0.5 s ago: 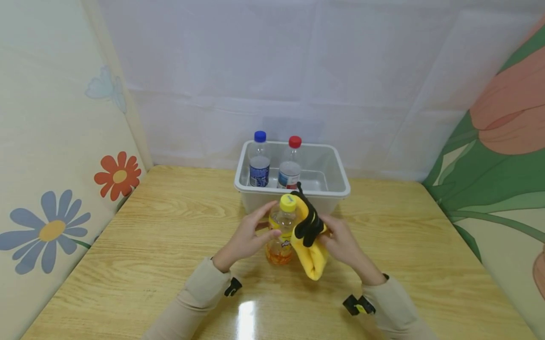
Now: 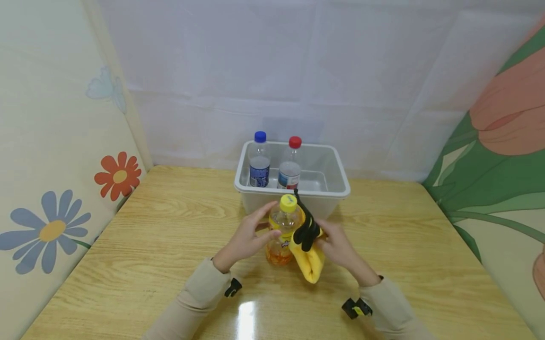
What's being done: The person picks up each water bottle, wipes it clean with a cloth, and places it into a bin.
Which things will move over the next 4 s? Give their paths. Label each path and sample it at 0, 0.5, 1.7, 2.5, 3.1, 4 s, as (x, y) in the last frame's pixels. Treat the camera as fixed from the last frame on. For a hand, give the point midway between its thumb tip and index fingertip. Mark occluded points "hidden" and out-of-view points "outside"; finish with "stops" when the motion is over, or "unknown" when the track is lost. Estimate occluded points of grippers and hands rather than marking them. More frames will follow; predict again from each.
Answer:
yellow and black cloth: (307, 242) (304, 252) (338, 252) (358, 270) stops
right hand: (317, 234) (311, 239) (345, 241) (359, 263) (354, 273) (357, 203)

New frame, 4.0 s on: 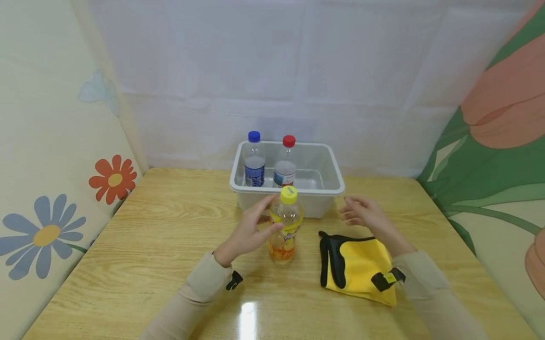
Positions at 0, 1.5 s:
yellow-capped drink bottle: (285, 227) (315, 142)
left hand: (286, 211) (316, 118)
right hand: (352, 200) (345, 191)

